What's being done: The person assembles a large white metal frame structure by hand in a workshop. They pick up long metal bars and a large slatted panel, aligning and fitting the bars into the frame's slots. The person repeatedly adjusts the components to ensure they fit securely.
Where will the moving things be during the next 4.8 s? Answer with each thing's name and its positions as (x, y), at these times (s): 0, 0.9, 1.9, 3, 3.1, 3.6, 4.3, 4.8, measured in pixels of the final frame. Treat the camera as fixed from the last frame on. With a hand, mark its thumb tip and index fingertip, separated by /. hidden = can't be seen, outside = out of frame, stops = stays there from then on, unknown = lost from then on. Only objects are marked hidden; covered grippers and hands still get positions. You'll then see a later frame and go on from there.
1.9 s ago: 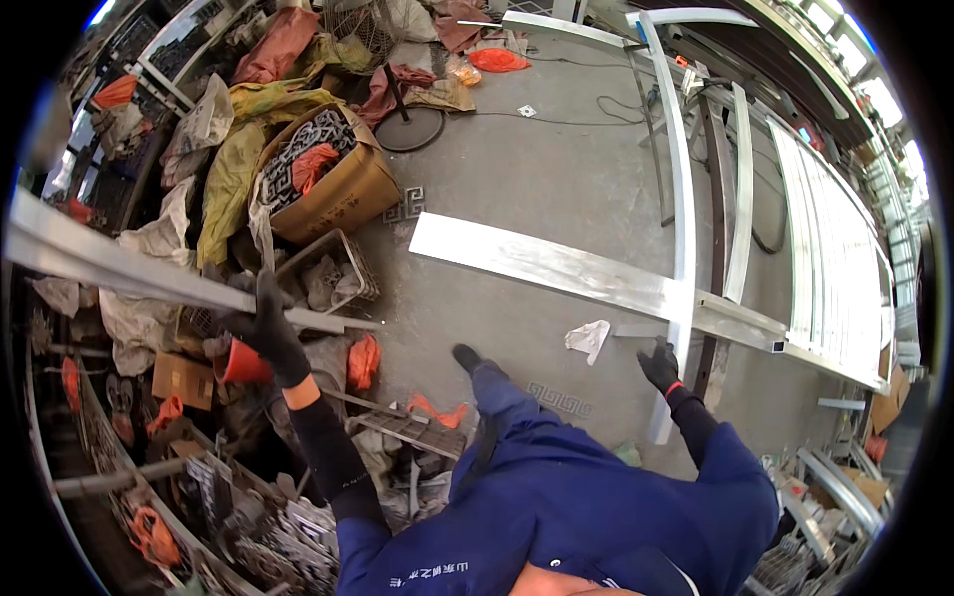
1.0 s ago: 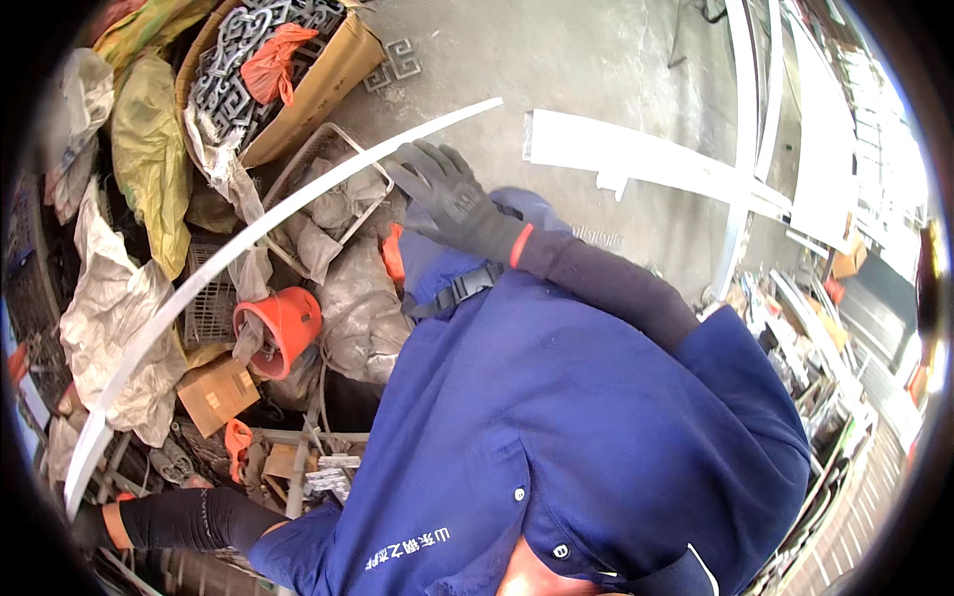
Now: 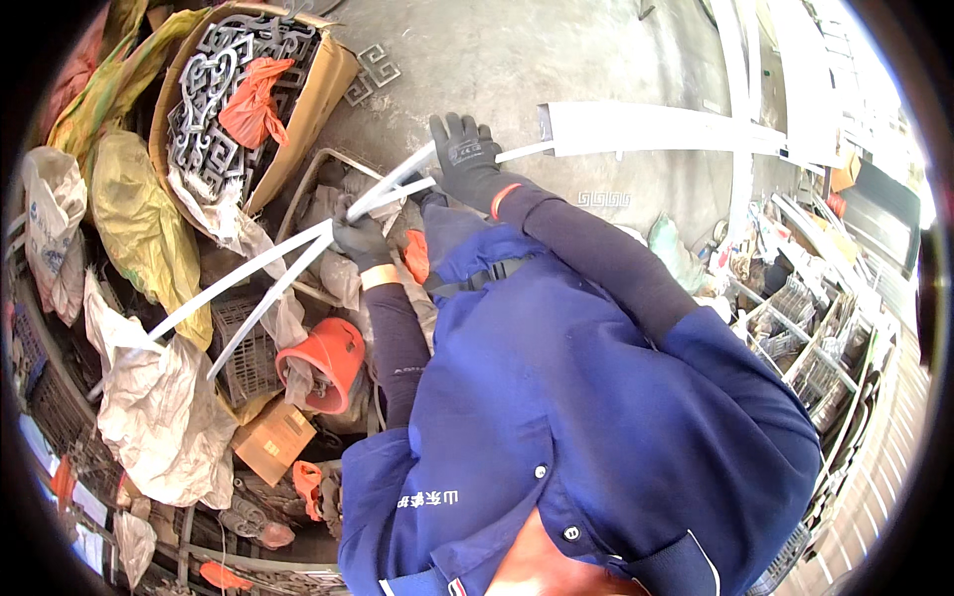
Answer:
bunch of thin metal strips: (335, 223) (346, 197) (454, 134) hidden hidden hidden hidden hidden
left hand: (338, 209)/(338, 200) (270, 212)/(269, 207) (353, 163)/(360, 150) (517, 130)/(519, 138) (476, 129)/(474, 131) outside outside outside
right hand: (432, 174)/(434, 122) (498, 160)/(494, 140) (538, 133)/(531, 121) (584, 168)/(584, 172) (575, 162)/(579, 162) (514, 121)/(511, 120) outside outside

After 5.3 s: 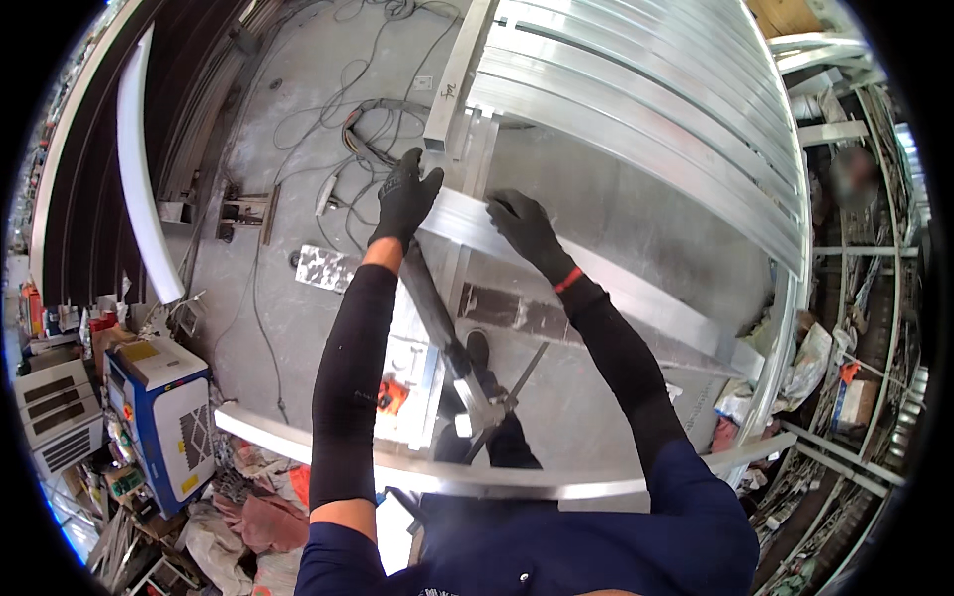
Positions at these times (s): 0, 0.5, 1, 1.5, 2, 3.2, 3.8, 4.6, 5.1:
long square metal tube: (465, 60) (465, 60) (465, 60) (465, 60) (465, 60) (465, 60) (465, 60) (465, 60) outside
thin white metal strip: outside outside outside (401, 590) hidden hidden hidden hidden hidden
wide flat metal slat: (611, 280) (618, 303) stops
left hand: (436, 171)/(417, 151) (432, 482)/(433, 470) outside outside/(394, 595) (394, 583)/(397, 578) (207, 462)/(210, 457) (193, 432)/(194, 431) (258, 97)/(268, 98) outside
right hand: (494, 206)/(493, 199) (482, 330)/(477, 319) (465, 556)/(468, 549) (518, 561)/(521, 553) (436, 595)/(437, 587) (393, 575)/(407, 564) (180, 402)/(194, 390) (430, 151)/(466, 157) (359, 108)/(398, 110)

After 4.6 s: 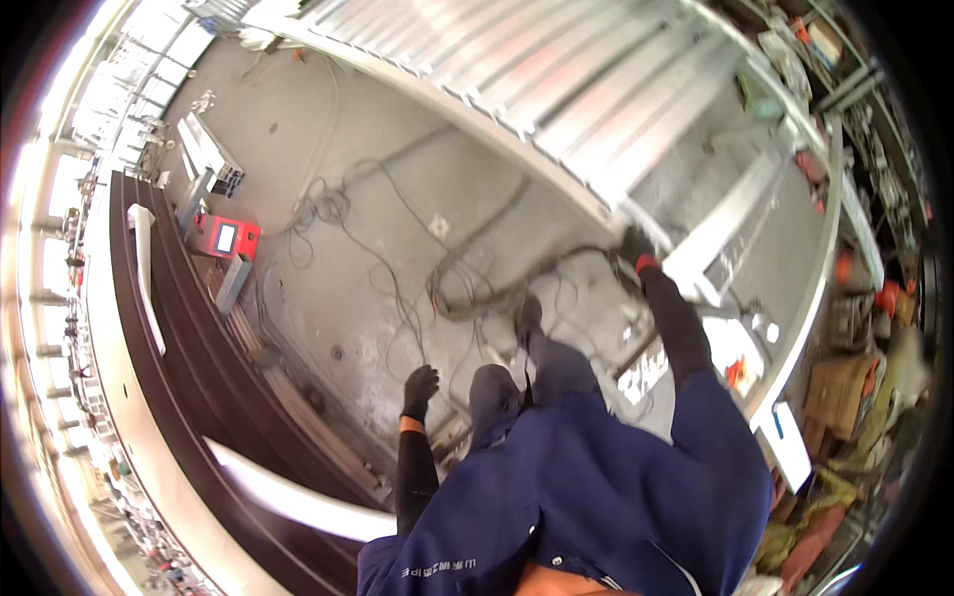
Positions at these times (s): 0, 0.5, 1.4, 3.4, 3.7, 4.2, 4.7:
long square metal tube: (462, 116) (385, 100) (459, 63) (385, 21) stops
thin metal bar: hidden hidden hidden (508, 215) (502, 233) (495, 217) (466, 201)
thin metal bar: hidden hidden hidden hidden hidden (341, 63) (313, 82)
left hand: (428, 375)/(430, 367) (407, 115)/(420, 116) (462, 68)/(475, 79) (409, 102)/(395, 100) (415, 94)/(392, 85) (375, 88)/(366, 96) (332, 114)/(336, 119)
right hand: (610, 253)/(626, 233) (592, 280)/(615, 254) (666, 272)/(683, 253) (594, 285)/(608, 276) (574, 294)/(592, 294) (565, 265)/(583, 263) (530, 255)/(543, 256)

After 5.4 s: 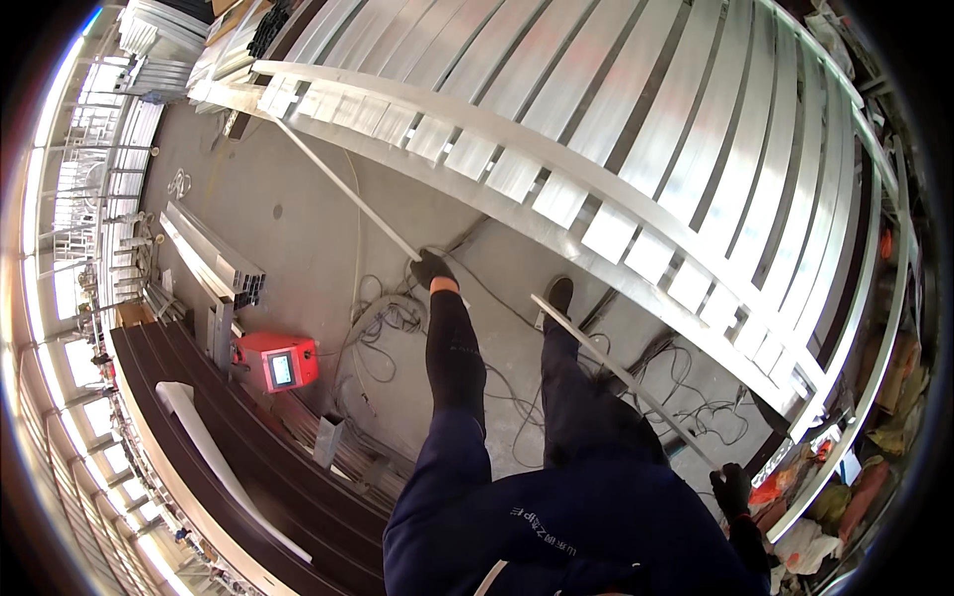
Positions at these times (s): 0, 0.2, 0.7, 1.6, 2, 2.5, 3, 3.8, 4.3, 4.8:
thin metal bar: (629, 380) (628, 373) (562, 328) (851, 527) (807, 534) (799, 554) (796, 559) (833, 536) (852, 472) (855, 482)
thin metal bar: (350, 194) (366, 168) (279, 258) (851, 527) (806, 534) (799, 555) (796, 560) (832, 537) (854, 473) (857, 485)
left hand: (420, 246)/(424, 254) (442, 211)/(456, 212) (406, 292)/(422, 301) (780, 555)/(790, 531) (832, 511)/(829, 515) (793, 560)/(788, 558) (818, 541)/(813, 542) (830, 478)/(826, 473) (805, 504)/(799, 501) (788, 529)/(785, 530)
right hand: (716, 475)/(725, 475) (708, 466)/(716, 469) (673, 468)/(681, 471) (756, 562)/(773, 551) (712, 590)/(714, 582) (743, 593)/(742, 588) (762, 588)/(764, 581) (832, 525)/(839, 517) (842, 463)/(844, 457) (840, 471)/(846, 460)

